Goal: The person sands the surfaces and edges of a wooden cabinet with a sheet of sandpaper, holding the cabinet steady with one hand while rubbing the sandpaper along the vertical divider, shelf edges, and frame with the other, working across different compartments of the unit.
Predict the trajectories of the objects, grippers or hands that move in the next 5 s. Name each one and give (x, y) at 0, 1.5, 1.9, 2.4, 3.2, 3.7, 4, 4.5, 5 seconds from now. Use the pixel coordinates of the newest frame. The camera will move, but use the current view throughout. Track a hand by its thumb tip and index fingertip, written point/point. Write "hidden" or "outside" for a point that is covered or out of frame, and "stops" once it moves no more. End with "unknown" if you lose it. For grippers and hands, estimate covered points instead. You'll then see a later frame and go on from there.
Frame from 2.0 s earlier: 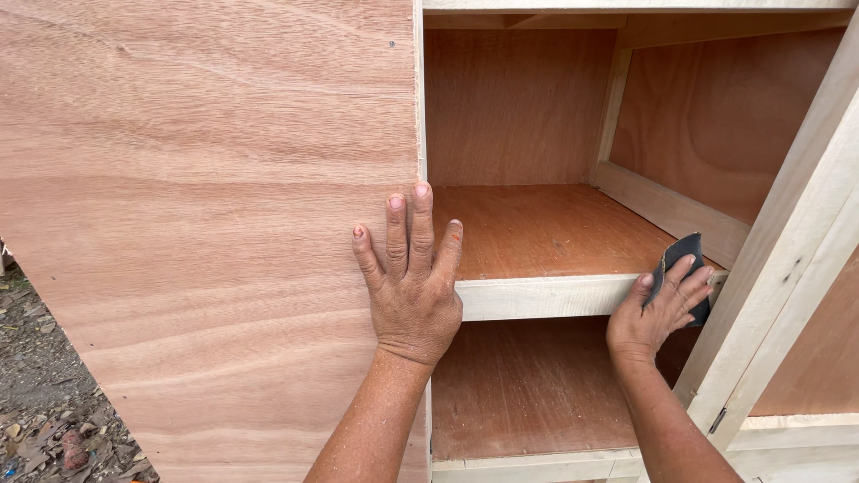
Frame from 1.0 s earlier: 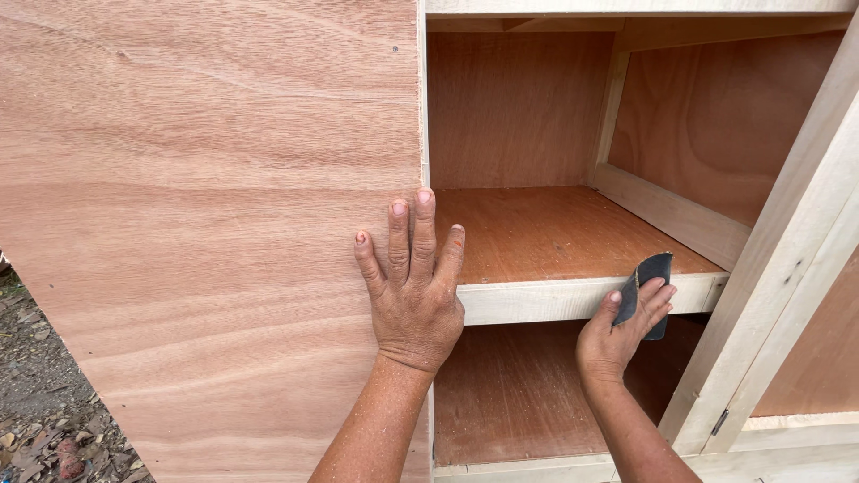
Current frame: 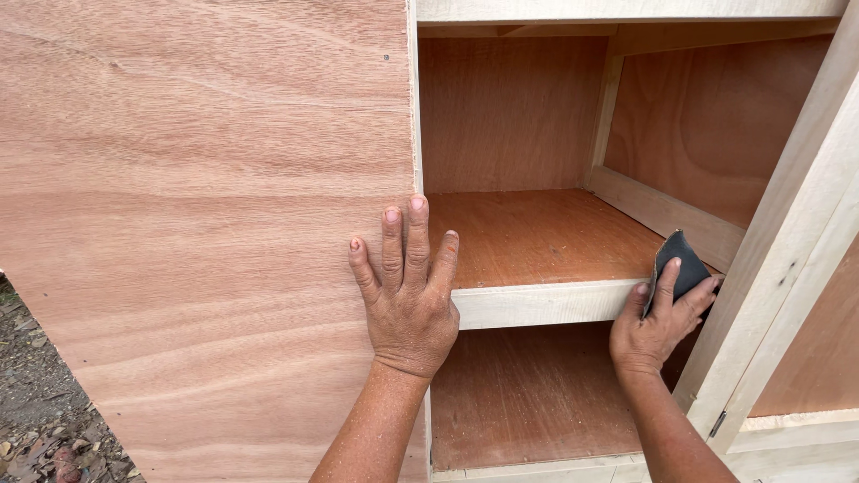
dark gray sandpaper sheet: (679, 268) (640, 291) (626, 301) (611, 306) (563, 271) (633, 271) (513, 327) (510, 335) (495, 335)
left hand: (424, 270)/(449, 238) (424, 267)/(449, 237) (423, 267)/(446, 236) (426, 267)/(449, 235) (426, 267)/(450, 229) (431, 265)/(455, 234) (444, 263)/(454, 232) (431, 267)/(449, 233) (433, 269)/(447, 231)
right hand: (631, 286)/(664, 257) (608, 304)/(643, 270) (596, 313)/(635, 283) (569, 323)/(595, 286) (537, 297)/(553, 254) (592, 292)/(620, 258) (495, 353)/(487, 314) (520, 355)/(484, 334) (501, 356)/(466, 333)

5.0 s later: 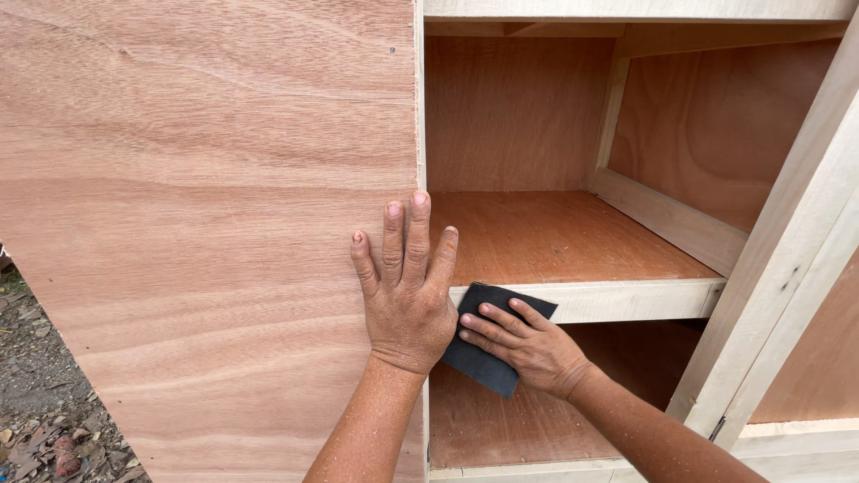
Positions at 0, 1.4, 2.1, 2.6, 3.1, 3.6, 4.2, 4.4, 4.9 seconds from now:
dark gray sandpaper sheet: (495, 337) (595, 338) (582, 287) (623, 304) (582, 306) (579, 282) (499, 315) (622, 292) (615, 294)
right hand: (501, 358)/(467, 335) (593, 359)/(555, 330) (557, 311)/(580, 274) (589, 283)/(651, 294) (545, 294)/(599, 304) (545, 291)/(597, 269) (469, 329)/(490, 290) (585, 299)/(622, 269) (578, 304)/(611, 272)

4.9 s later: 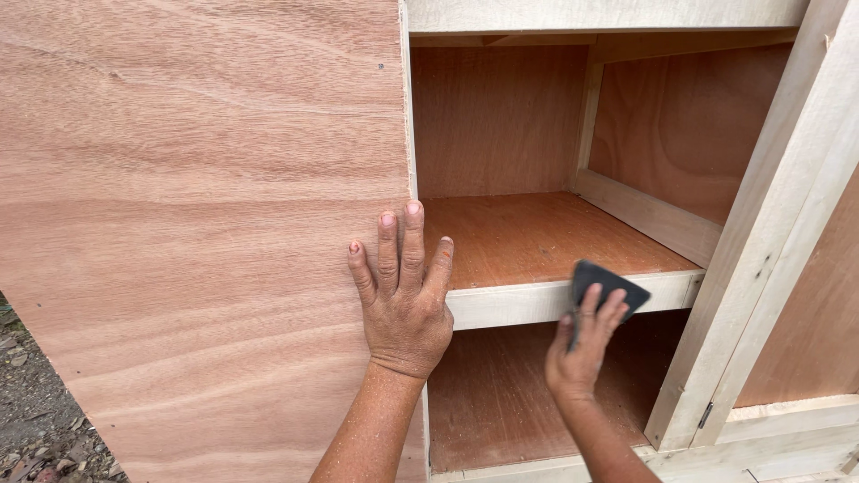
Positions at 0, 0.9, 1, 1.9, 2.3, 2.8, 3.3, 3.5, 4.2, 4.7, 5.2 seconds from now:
dark gray sandpaper sheet: (601, 295) (658, 263) (646, 263) (614, 299) (522, 332) (514, 331) (519, 327) (627, 232) (738, 181) (735, 159) (717, 204)
left hand: (423, 272)/(445, 243) (414, 270)/(440, 244) (417, 270)/(442, 243) (440, 268)/(459, 240) (468, 268)/(470, 238) (400, 266)/(425, 237) (357, 277)/(382, 242) (358, 272)/(381, 227) (611, 292)/(578, 265) (621, 296)/(590, 247) (617, 297)/(585, 249)
right hand: (567, 306)/(597, 274) (611, 284)/(648, 252) (593, 286)/(633, 254) (565, 311)/(603, 280) (516, 361)/(490, 328) (534, 365)/(497, 336) (520, 352)/(484, 322) (624, 264)/(597, 222) (718, 240)/(697, 199) (720, 212)/(706, 166) (710, 251)/(692, 210)

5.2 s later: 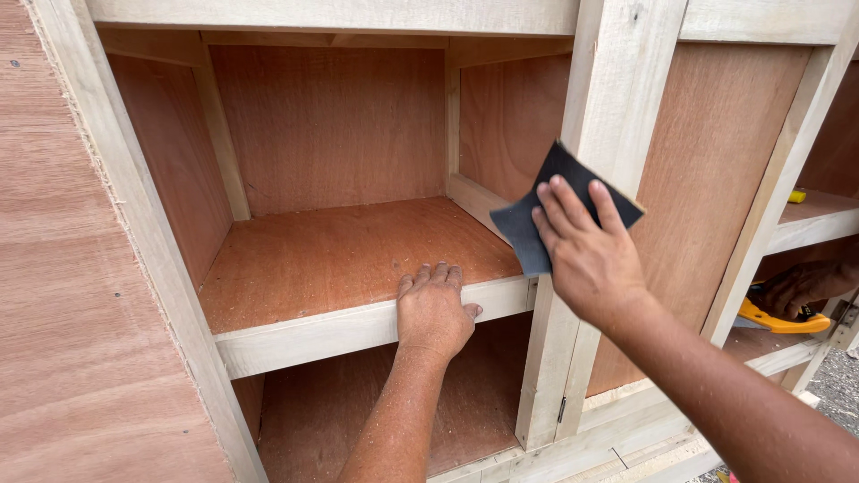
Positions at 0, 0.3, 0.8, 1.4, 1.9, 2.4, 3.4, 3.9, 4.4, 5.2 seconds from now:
dark gray sandpaper sheet: (564, 208) (566, 226) (560, 253) (559, 236) (562, 238) (542, 354) (525, 373) (525, 378) (523, 383) (525, 372)
left hand: (483, 305)/(454, 258) (481, 305)/(453, 260) (471, 307)/(447, 263) (486, 307)/(474, 264) (489, 274)/(481, 264) (490, 269)/(481, 258) (486, 288)/(479, 260) stops
right hand: (561, 253)/(545, 214) (551, 269)/(534, 226) (552, 291)/(542, 256) (544, 278)/(540, 242) (548, 284)/(543, 244) (547, 391)/(528, 356) (523, 414)/(525, 382) stops

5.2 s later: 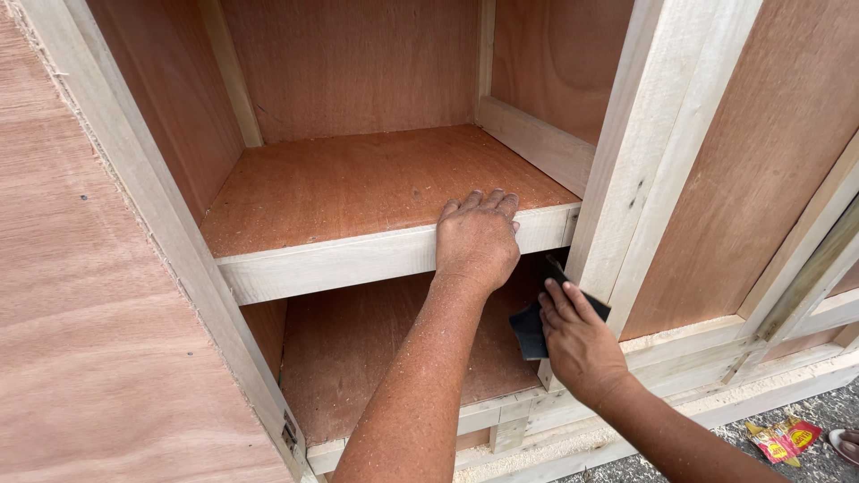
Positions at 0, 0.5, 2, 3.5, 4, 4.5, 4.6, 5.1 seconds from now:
dark gray sandpaper sheet: (554, 311) (561, 309) (567, 307) (554, 318) (553, 340) (557, 326) (564, 310) (562, 312)
right hand: (553, 356)/(548, 322) (557, 348)/(549, 312) (572, 343)/(543, 309) (554, 345)/(550, 311) (553, 361)/(553, 327) (559, 360)/(551, 324) stops

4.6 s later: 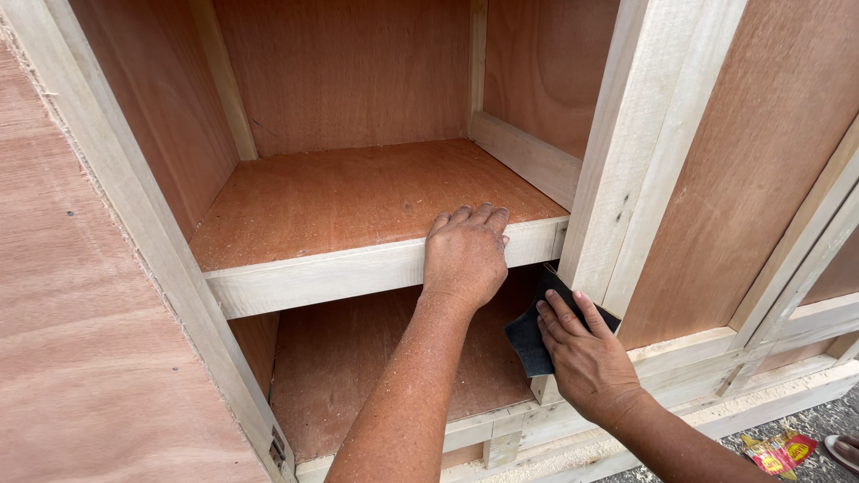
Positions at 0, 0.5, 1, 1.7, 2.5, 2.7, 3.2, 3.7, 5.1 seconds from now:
dark gray sandpaper sheet: (558, 322) (557, 324) (565, 330) (563, 328) (565, 354) (614, 261) (624, 226) (588, 241) (588, 295)
left hand: (508, 230)/(506, 200) (512, 231)/(504, 201) (514, 229)/(505, 201) (515, 230)/(506, 200) (524, 227)/(511, 202) (527, 221)/(510, 205) (534, 216)/(511, 201) (527, 216)/(506, 205) (534, 227)/(513, 208)
right hand: (555, 370)/(540, 327) (559, 370)/(534, 329) (570, 366)/(533, 328) (562, 366)/(556, 335) (564, 375)/(545, 349) (601, 325)/(563, 291) (617, 289)/(575, 259) (576, 279)/(565, 242) (543, 314)/(579, 290)

